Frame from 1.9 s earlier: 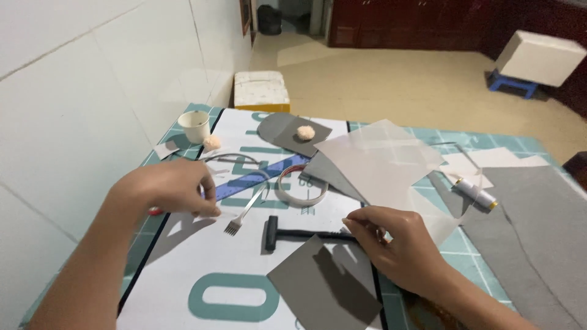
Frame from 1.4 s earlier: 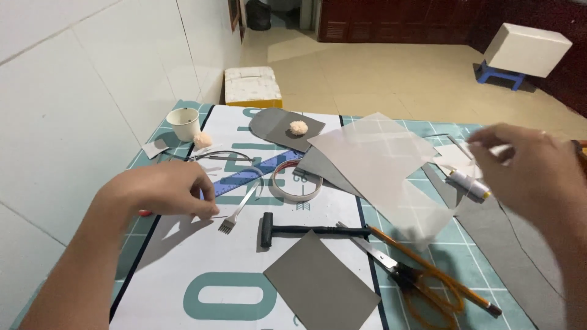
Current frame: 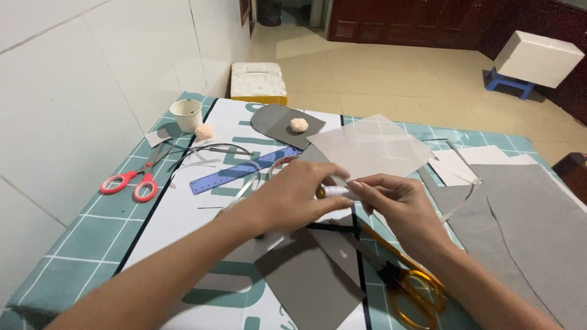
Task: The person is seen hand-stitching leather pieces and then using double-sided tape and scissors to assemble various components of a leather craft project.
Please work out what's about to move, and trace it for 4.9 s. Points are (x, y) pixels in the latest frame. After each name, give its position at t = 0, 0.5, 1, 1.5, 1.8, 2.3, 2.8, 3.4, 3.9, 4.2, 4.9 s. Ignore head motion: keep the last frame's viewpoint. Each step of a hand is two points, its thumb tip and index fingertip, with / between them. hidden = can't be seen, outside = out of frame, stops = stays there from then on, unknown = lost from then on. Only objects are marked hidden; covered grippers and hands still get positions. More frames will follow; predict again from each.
white thread spool with yellow ends: (336, 192) (339, 191) (343, 200) (336, 199) (334, 205) (337, 200) stops
thin sewing needle: (210, 207) (210, 207) (210, 207) (210, 207) (210, 207) hidden hidden (216, 198) (244, 197) (263, 196) (317, 194)
left hand: (352, 201)/(349, 178) (343, 197)/(341, 184) (350, 208)/(344, 191) (336, 195)/(338, 174) (327, 198)/(338, 189) (324, 200)/(332, 187) (211, 210)/(211, 204) (214, 189)/(214, 195) (211, 191)/(211, 198) (227, 200)/(220, 202) (313, 206)/(316, 201)
right hand: (357, 189)/(348, 187) (374, 173)/(366, 175) (372, 174)/(357, 179) (381, 173)/(377, 186) (376, 174)/(376, 187) (399, 165)/(394, 174) (375, 180)/(371, 187) (365, 192)/(358, 200) (357, 197)/(353, 209) (357, 200)/(352, 208) (349, 211)/(346, 219)

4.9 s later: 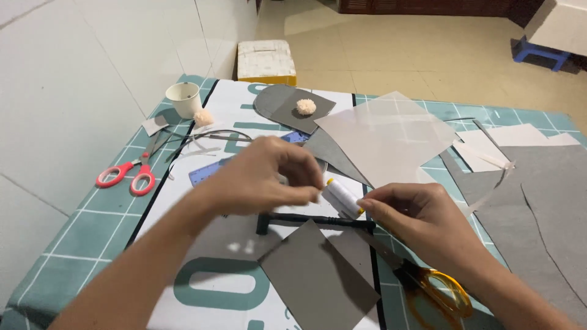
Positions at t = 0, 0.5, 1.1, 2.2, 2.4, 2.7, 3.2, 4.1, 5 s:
thin sewing needle: (321, 192) (364, 213) (363, 204) (365, 196) (366, 196) (366, 195) (365, 197) (362, 205) (362, 208)
left hand: (319, 201)/(322, 195) (369, 223)/(375, 215) (362, 202)/(364, 205) (364, 200)/(368, 199) (363, 199)/(368, 197) (364, 200)/(371, 197) (364, 199)/(369, 198) (358, 208)/(366, 203) (356, 212)/(366, 202)
right hand: (361, 204)/(357, 212) (367, 218)/(353, 226) (366, 210)/(355, 215) (373, 205)/(367, 205) (374, 206)/(366, 204) (375, 206)/(369, 206) (371, 208)/(363, 205) (365, 212)/(356, 215) (364, 220)/(350, 218)

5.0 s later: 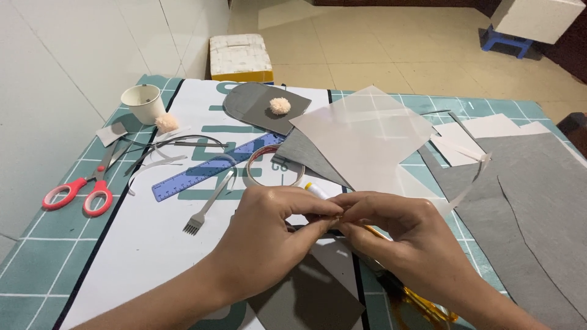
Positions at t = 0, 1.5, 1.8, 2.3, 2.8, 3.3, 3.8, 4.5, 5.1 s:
left hand: (334, 221)/(344, 210) (344, 220)/(347, 218) (344, 220)/(347, 215) (344, 218)/(347, 217) (340, 220)/(346, 213) (336, 221)/(342, 211) (333, 228)/(343, 218) (335, 233)/(338, 201) (332, 235)/(340, 204)
right hand: (343, 229)/(328, 228) (347, 224)/(347, 239) (348, 220)/(342, 230) (346, 221)/(340, 230) (346, 220)/(332, 221) (343, 223)/(332, 219) (339, 229)/(327, 218) (341, 226)/(330, 218) (348, 217)/(337, 213)

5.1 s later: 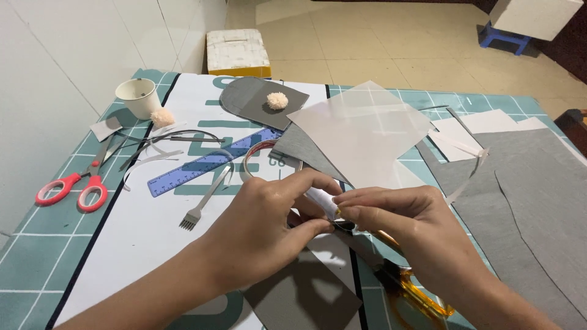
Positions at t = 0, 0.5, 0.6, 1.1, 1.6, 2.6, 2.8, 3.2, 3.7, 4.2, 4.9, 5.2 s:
white thread spool with yellow ends: (322, 198) (322, 198) (322, 198) (322, 198) (322, 198) (322, 198) (322, 198) (322, 198) (322, 198) (322, 198) (336, 202) (343, 194)
thin sewing needle: (333, 222) (339, 218) (342, 215) (345, 212) (345, 211) (337, 209) (337, 209) (334, 209) (333, 223) (300, 195) (311, 193) (315, 190)
left hand: (329, 231)/(337, 200) (339, 223)/(334, 196) (338, 216)/(333, 191) (345, 211)/(335, 184) (343, 209)/(335, 184) (346, 215)/(336, 184) (346, 214)/(336, 184) (336, 219)/(337, 185) (326, 227)/(337, 184) (296, 196)/(306, 197) (307, 200)/(313, 191) (309, 196)/(317, 186)
right hand: (346, 212)/(335, 208) (348, 203)/(331, 207) (348, 203)/(330, 203) (347, 207)/(334, 199) (348, 208)/(335, 197) (344, 212)/(332, 200) (344, 212)/(330, 199) (345, 213)/(331, 204) (366, 179)/(359, 184) (366, 170)/(356, 166) (334, 202)/(346, 201) (353, 200)/(353, 168)

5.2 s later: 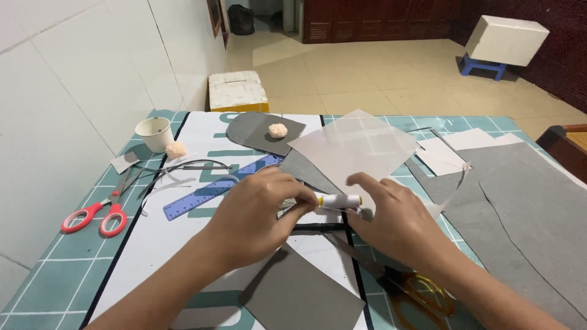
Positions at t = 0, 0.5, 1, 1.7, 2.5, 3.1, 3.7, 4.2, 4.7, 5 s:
white thread spool with yellow ends: (339, 202) (365, 202) (381, 202) (392, 215) (394, 209) (401, 210) (391, 218) (395, 215) (402, 212) (407, 211)
thin sewing needle: (316, 204) (320, 204) (300, 184) (275, 170) (231, 157) (212, 172) (200, 170) (197, 166) (195, 166) (191, 166)
left hand: (310, 210)/(317, 201) (311, 208)/(318, 204) (286, 185)/(297, 182) (263, 170)/(274, 167) (220, 155)/(230, 156) (201, 170)/(212, 174) (184, 167)/(199, 174) (186, 164)/(194, 171) (185, 165)/(194, 171) (179, 163)/(189, 171)
right hand: (351, 214)/(349, 185) (347, 203)/(367, 199) (365, 198)/(376, 200) (378, 195)/(395, 196) (381, 216)/(386, 217) (383, 217)/(390, 216) (356, 228)/(379, 216) (383, 229)/(383, 225) (382, 214)/(387, 197) (397, 227)/(397, 221)

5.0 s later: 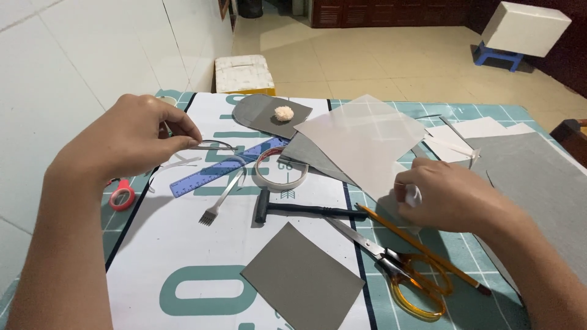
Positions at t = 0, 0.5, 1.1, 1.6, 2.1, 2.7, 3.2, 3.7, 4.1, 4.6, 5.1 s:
white thread spool with yellow ends: (412, 195) (441, 202) (489, 212) stops
orange-handled scissors: (392, 261) (392, 261) (392, 261) (394, 262) (481, 254) (465, 214) (465, 208) (522, 258) (510, 248) stops
thin sewing needle: (199, 143) (187, 165) (176, 184) (166, 199) stops
left hand: (187, 140)/(197, 149) (173, 163)/(177, 169) (170, 179)/(170, 183) (213, 142)/(194, 132) (381, 216)/(379, 215) (402, 217)/(397, 224) (405, 207)/(391, 215) (413, 206)/(412, 203) (414, 208)/(412, 204) (409, 206)/(410, 203) (409, 205)/(411, 204)
right hand: (401, 212)/(401, 206) (407, 208)/(405, 203) (452, 154)/(448, 151) (430, 300)/(398, 256) (500, 289)/(485, 259) (480, 240)/(470, 215) (488, 225)/(461, 198) (530, 255)/(520, 290) (517, 244)/(503, 267) (516, 254)/(502, 270) (512, 250)/(502, 272)

